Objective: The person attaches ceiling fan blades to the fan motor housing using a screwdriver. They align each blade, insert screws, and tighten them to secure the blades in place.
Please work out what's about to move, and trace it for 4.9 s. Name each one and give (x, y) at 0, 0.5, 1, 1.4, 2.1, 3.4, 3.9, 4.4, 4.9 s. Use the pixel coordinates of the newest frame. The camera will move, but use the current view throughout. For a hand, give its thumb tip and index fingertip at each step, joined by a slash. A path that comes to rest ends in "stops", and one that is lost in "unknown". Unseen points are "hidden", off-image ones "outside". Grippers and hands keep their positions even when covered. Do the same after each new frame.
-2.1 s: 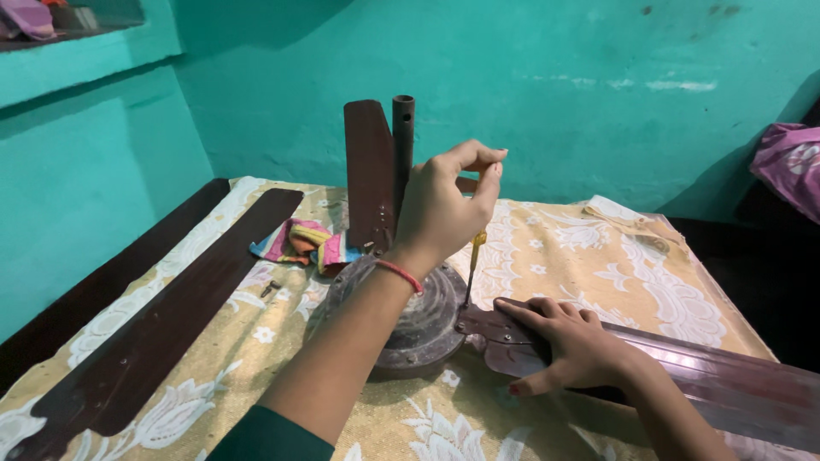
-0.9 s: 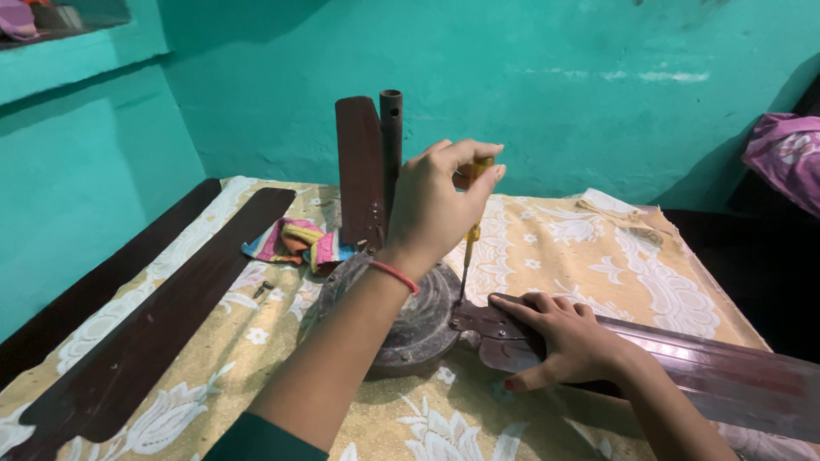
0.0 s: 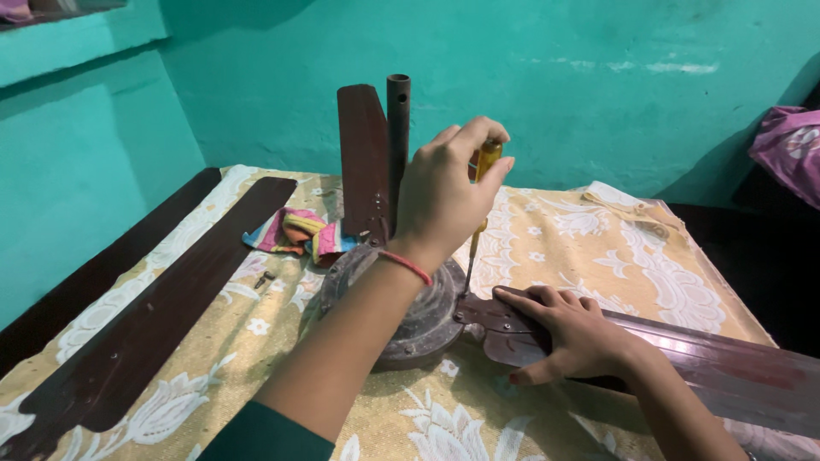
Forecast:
left hand: (507, 159)/(494, 141) (511, 159)/(500, 140) (520, 155)/(512, 136) (526, 158)/(529, 134) (524, 162)/(521, 139) (523, 161)/(506, 145) (514, 155)/(503, 145) (532, 160)/(529, 143) (520, 161)/(509, 141)

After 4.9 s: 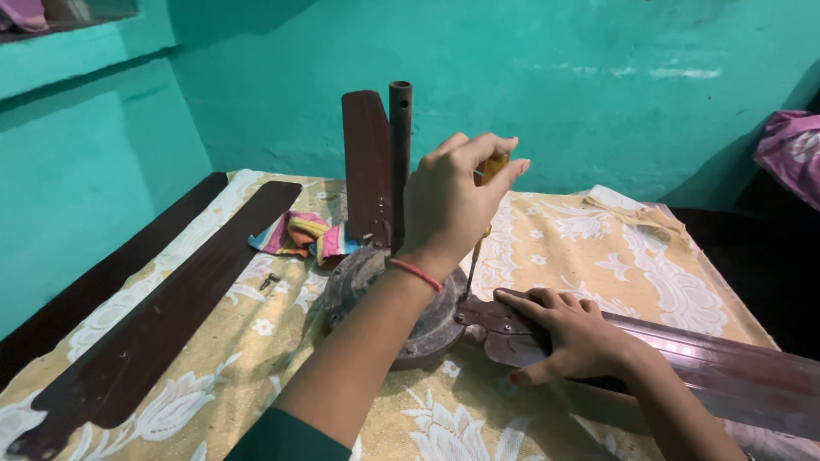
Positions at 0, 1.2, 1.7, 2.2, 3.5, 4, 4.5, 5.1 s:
yellow-handled screwdriver: (484, 224) (471, 225) (483, 225) (469, 210) (481, 219) (482, 223) (485, 224) (479, 218)
left hand: (519, 165)/(509, 146) (497, 181)/(497, 139) (508, 190)/(502, 146) (486, 175)/(472, 147) (508, 170)/(494, 139) (515, 170)/(506, 141) (513, 178)/(511, 149) (501, 177)/(489, 147)
right hand: (518, 390)/(496, 292) (559, 376)/(544, 394) (624, 342)/(608, 342) (619, 358)/(601, 353) (614, 357)/(591, 357) (622, 351)/(593, 346) (723, 347)/(687, 318) (737, 352)/(703, 320)

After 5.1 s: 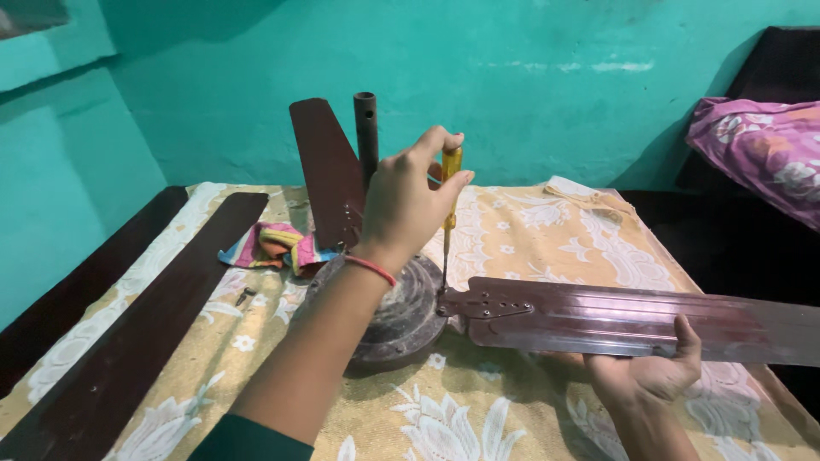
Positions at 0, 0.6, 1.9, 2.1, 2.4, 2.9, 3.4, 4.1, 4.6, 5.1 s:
left hand: (468, 173)/(455, 146) (488, 166)/(485, 135) (475, 150)/(466, 135) (481, 151)/(466, 137) (482, 141)/(467, 135) (469, 142)/(458, 142) (483, 142)/(466, 143) (480, 144)/(467, 142) (480, 143)/(472, 135) (487, 155)/(476, 131)
right hand: (682, 317)/(653, 291) (663, 316)/(630, 295) (573, 318)/(565, 320) stops

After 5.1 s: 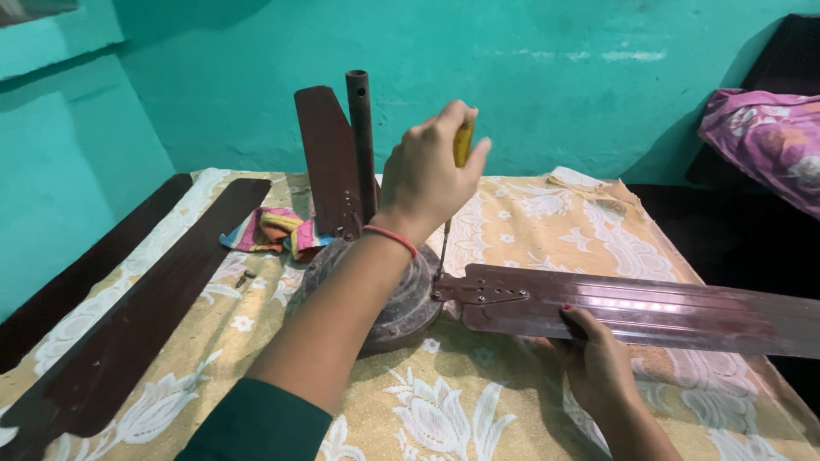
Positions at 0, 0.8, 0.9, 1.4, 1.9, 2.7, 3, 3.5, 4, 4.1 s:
yellow-handled screwdriver: (452, 197) (450, 199) (449, 198) (448, 205) (454, 205) (449, 207) (452, 209) (458, 217) (425, 226) (420, 225)
brown ceiling fan with downrod and two attached blades: (373, 289) (371, 289) (370, 289) (370, 289) (372, 289) (372, 290) (373, 289) (373, 287) (360, 279) (356, 274)
left hand: (482, 142)/(470, 117) (480, 145)/(467, 118) (477, 143)/(465, 118) (465, 152)/(467, 129) (470, 154)/(473, 125) (469, 163)/(474, 133) (469, 165)/(476, 134) (474, 179)/(481, 146) (443, 190)/(446, 168) (433, 196)/(437, 175)
right hand: (573, 308)/(564, 310) (572, 307)/(563, 309) (572, 308)/(562, 310) (572, 308)/(564, 312) (573, 308)/(565, 311) (574, 308)/(563, 312) (576, 307)/(565, 309) (665, 316)/(684, 325) (645, 315)/(757, 315) (581, 314)/(665, 278)

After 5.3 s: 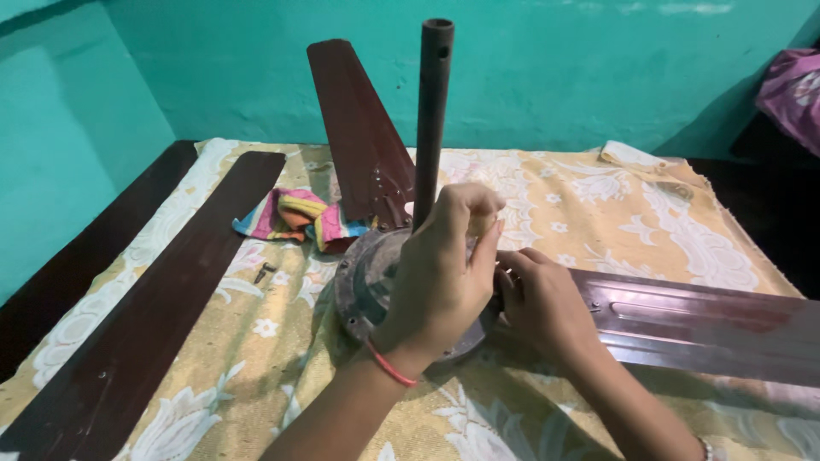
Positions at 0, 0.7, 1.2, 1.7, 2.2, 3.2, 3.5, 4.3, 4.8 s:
yellow-handled screwdriver: (487, 243) (498, 308) (473, 332) (466, 370) hidden hidden (433, 385) stops
small metal screw: hidden (549, 252) (594, 236) (557, 238) (523, 258) (447, 328) (366, 322) (230, 271) (236, 277)
left hand: (500, 222)/(489, 201) (488, 317)/(490, 305) (438, 342)/(444, 325) (450, 353)/(455, 347) (479, 347)/(482, 345) (439, 325)/(448, 307) (389, 327)/(389, 299) (256, 268)/(252, 258) (262, 275)/(261, 266)
right hand: (505, 275)/(498, 260) (535, 249)/(529, 228) (575, 233)/(578, 214) (552, 236)/(548, 227) (524, 252)/(520, 236) (456, 323)/(453, 305) (415, 324)/(410, 299) (263, 365)/(275, 313) (272, 368)/(275, 317)

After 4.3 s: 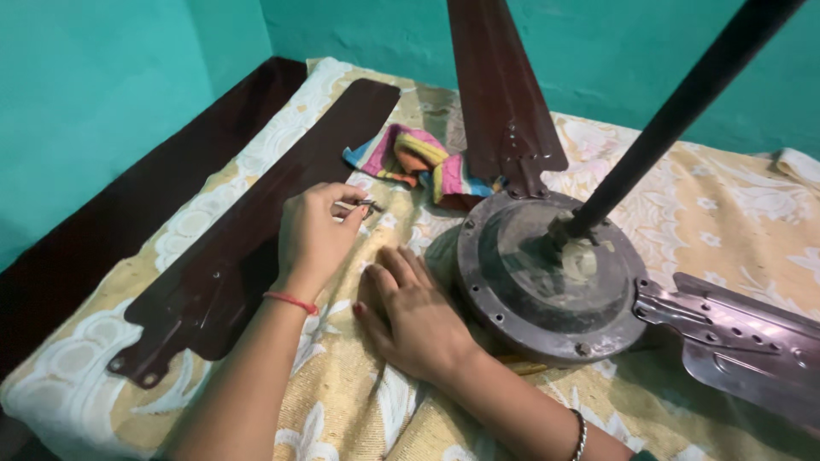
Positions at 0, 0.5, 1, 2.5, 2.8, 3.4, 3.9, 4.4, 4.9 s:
left hand: (364, 206)/(362, 196) (366, 215)/(366, 205) (359, 200)/(353, 203) (451, 256)/(439, 187) (360, 187)/(362, 185) (332, 189)/(305, 143) (343, 224)/(353, 188) (352, 224)/(361, 216) (395, 222)/(384, 181)
right hand: (359, 308)/(375, 258) (367, 313)/(374, 262) (370, 313)/(372, 263) (531, 422)/(514, 383) (462, 366)/(446, 335) (370, 217)/(380, 190) (368, 229)/(364, 204) (370, 225)/(371, 200) (449, 289)/(455, 256)

